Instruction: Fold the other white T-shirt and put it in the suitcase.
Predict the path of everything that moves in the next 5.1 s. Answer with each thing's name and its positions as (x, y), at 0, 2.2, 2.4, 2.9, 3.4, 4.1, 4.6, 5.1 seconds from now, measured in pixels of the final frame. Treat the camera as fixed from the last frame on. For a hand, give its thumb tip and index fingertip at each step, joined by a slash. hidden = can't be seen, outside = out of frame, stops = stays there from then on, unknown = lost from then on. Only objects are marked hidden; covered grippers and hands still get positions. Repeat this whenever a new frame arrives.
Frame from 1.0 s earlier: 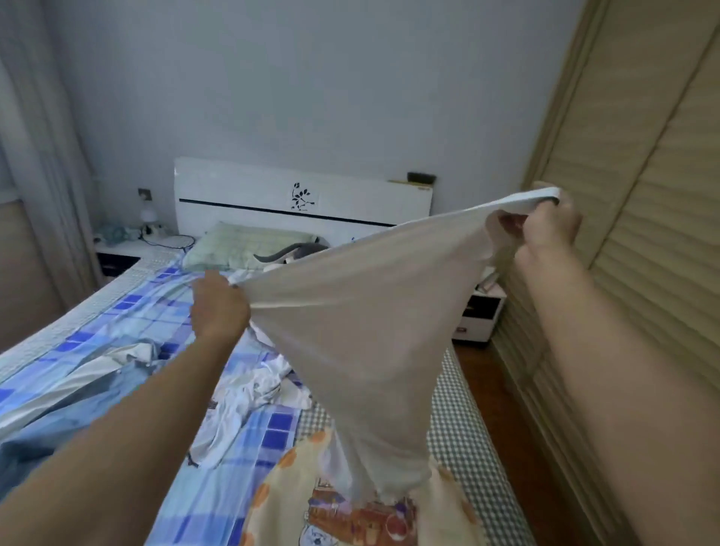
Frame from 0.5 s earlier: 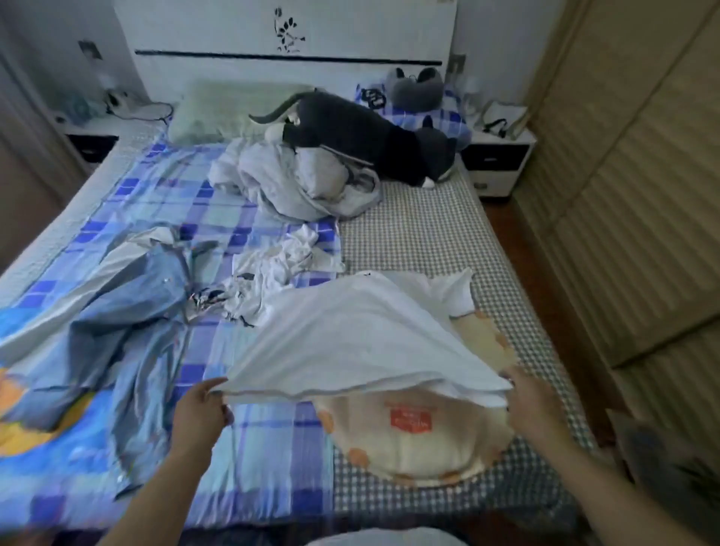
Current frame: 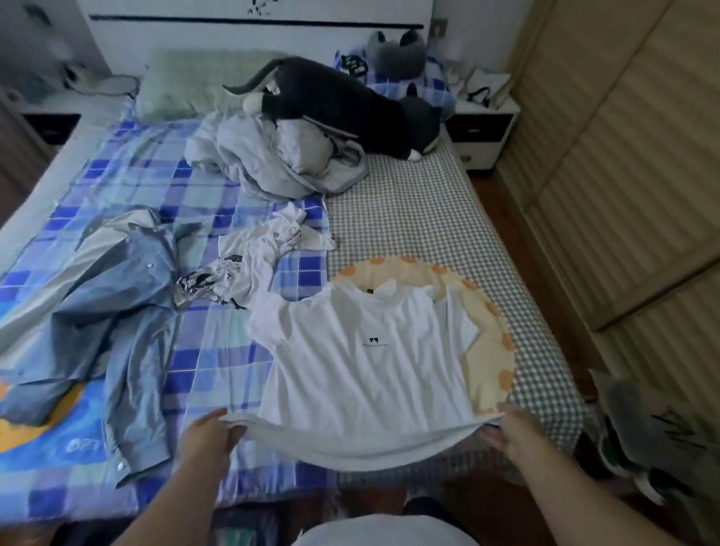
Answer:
white T-shirt with small black logo: (366, 377) (330, 338) (330, 338) (324, 339) (334, 338) (323, 352) (310, 296) (315, 338)
left hand: (230, 432)/(232, 409) (299, 481)/(308, 486) (380, 474)/(383, 472) (440, 339)/(442, 342) (471, 350)/(475, 351) (419, 331)/(406, 326) (409, 248)/(406, 254) (409, 285)/(395, 275)
right hand: (497, 409)/(495, 401) (457, 426)/(452, 431) (494, 343)/(485, 336) (467, 300)/(471, 306) (503, 329)/(499, 322) (421, 259)/(422, 264) (438, 270)/(440, 275) (436, 275)/(430, 263)

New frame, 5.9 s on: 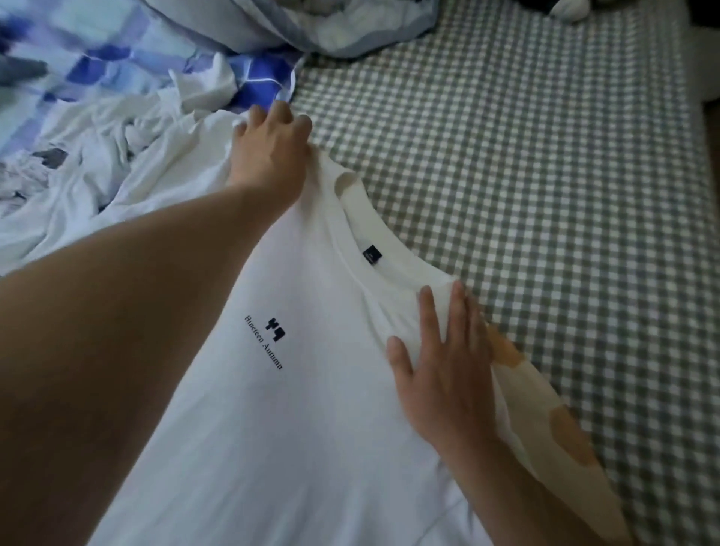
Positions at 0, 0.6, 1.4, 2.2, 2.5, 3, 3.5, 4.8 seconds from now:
white T-shirt with small black logo: (242, 405) (235, 397) (244, 377) (167, 423) (165, 427) (219, 381) (216, 379) (185, 418)
left hand: (298, 153)/(297, 147) (161, 374)/(126, 335) outside/(7, 536) outside outside outside outside outside
right hand: (398, 336)/(431, 292) (399, 339)/(437, 295) (216, 335)/(225, 284) outside outside outside outside outside

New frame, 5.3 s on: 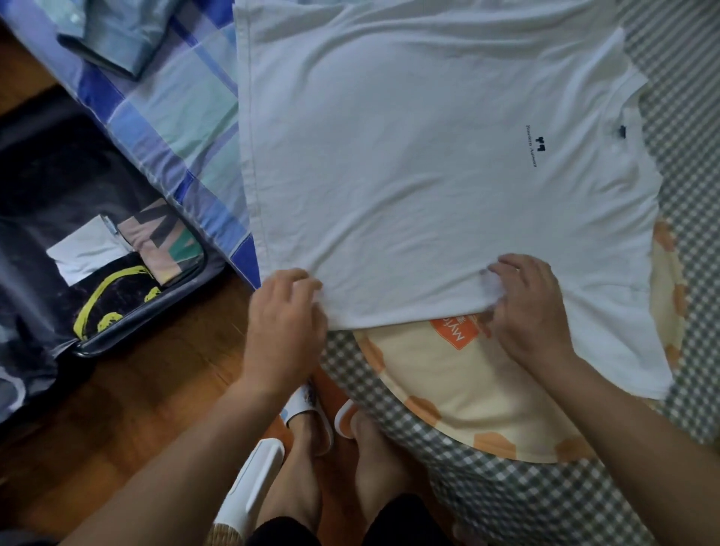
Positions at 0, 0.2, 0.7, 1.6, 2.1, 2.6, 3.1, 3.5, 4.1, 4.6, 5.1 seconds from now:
white T-shirt with small black logo: (439, 169) (439, 159) (438, 161) (470, 168) (482, 178) (495, 182) (504, 185) (476, 170) (464, 178) (497, 166) (468, 169)
left hand: (314, 303)/(316, 283) (452, 262)/(456, 225) (384, 202)/(377, 150) (541, 375)/(545, 365) (526, 367)/(526, 342) (530, 369)/(533, 365) (526, 389)/(547, 358) (538, 368)/(548, 358) (558, 380)/(540, 366) (567, 221)/(550, 231) (520, 247)/(504, 256)
right hand: (509, 294)/(499, 267) (466, 231)/(486, 202) (453, 243)/(473, 210) (638, 362)/(630, 362) (673, 340)/(662, 338) (647, 330)/(653, 340) (633, 381)/(645, 334) (641, 402)/(596, 347) (614, 361)/(594, 334) (646, 220)/(631, 228) (632, 281)/(647, 292)

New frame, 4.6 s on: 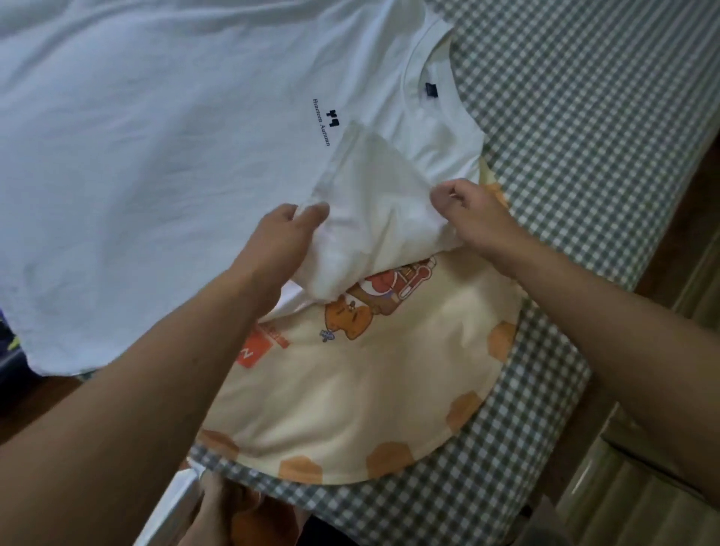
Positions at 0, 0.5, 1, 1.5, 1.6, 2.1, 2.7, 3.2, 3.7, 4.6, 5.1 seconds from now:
white T-shirt with small black logo: (219, 152) (216, 160) (225, 161) (216, 160) (218, 156) (215, 179) (218, 293) (234, 220) (261, 204) (266, 209) (213, 206)
left hand: (324, 203)/(323, 217) (298, 241)/(290, 252) (358, 307)/(352, 252) (193, 340)/(186, 289) (134, 366)/(131, 293) (47, 399)/(72, 320) outside/(35, 477) outside (267, 267)/(257, 222) (94, 277)/(67, 243) outside
right hand: (429, 188)/(427, 197) (461, 255)/(474, 265) (398, 259)/(404, 210) (383, 288)/(365, 223) (386, 301)/(364, 223) (448, 299)/(415, 255) (493, 411)/(468, 400) (419, 202)/(418, 157) (500, 260)/(508, 268) (278, 246)/(293, 206) (265, 221)/(288, 200)

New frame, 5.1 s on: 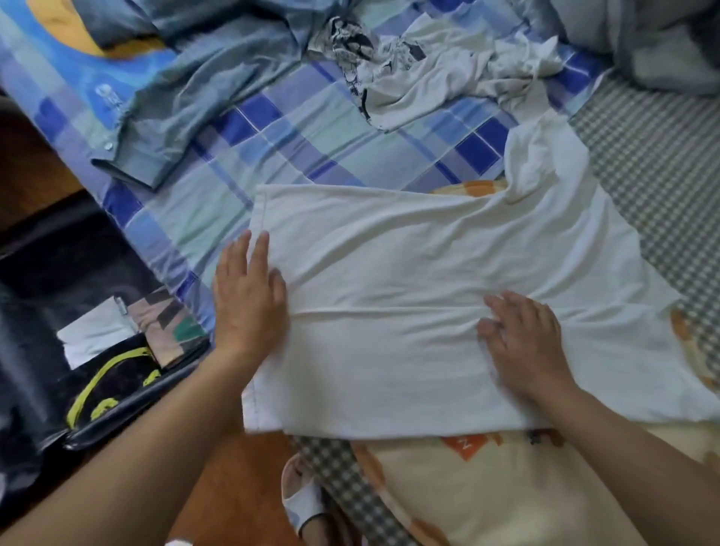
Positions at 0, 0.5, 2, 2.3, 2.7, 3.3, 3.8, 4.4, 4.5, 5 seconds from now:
white T-shirt with small black logo: (456, 304) (444, 301) (430, 295) (429, 293) (427, 291) (430, 285) (426, 281) (441, 305) (442, 297) (475, 288)
left hand: (272, 271)/(259, 234) (255, 187)/(244, 189) (268, 190)/(271, 192) (241, 195)/(252, 184) (243, 199)/(259, 193) (240, 193)/(250, 186) (233, 196)/(252, 200) (394, 189)/(385, 190) (383, 188)/(378, 193) (539, 171)/(521, 165)
right hand: (488, 320)/(492, 300) (467, 247)/(469, 230) (507, 196)/(500, 194) (522, 205)/(511, 196) (502, 192)/(499, 178) (255, 237)/(263, 237) (242, 250)/(249, 251) (540, 149)/(548, 132) (558, 144)/(568, 126) (551, 144)/(553, 153)

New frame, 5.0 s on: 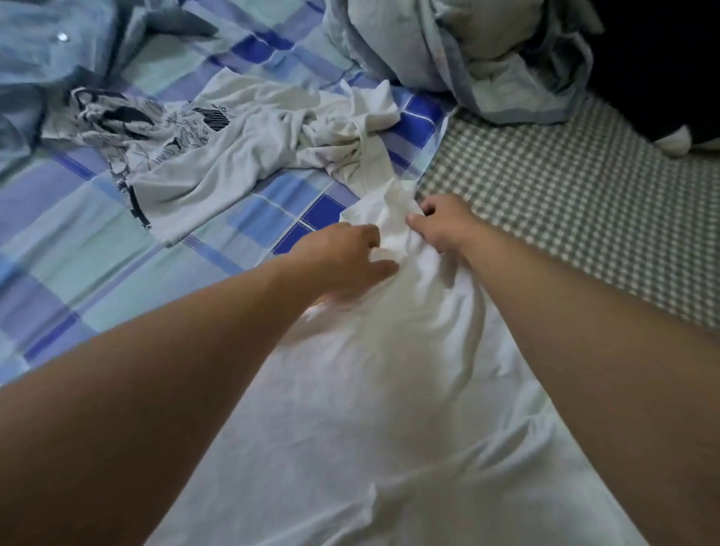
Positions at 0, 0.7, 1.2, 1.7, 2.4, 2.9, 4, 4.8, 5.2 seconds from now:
white T-shirt with small black logo: (349, 439) (339, 436) (336, 458) (329, 483) (355, 482) (353, 473) outside outside outside
left hand: (391, 262)/(372, 252) (308, 269)/(298, 256) (309, 231)/(307, 213) (304, 354)/(327, 324) (408, 360)/(406, 312) (407, 360)/(401, 307) outside outside outside
right hand: (406, 214)/(413, 223) (371, 205)/(378, 203) (393, 172)/(403, 166) (513, 326)/(489, 310) (435, 312)/(444, 268) (549, 320)/(573, 294) (448, 322)/(433, 307) outside outside/(592, 518)

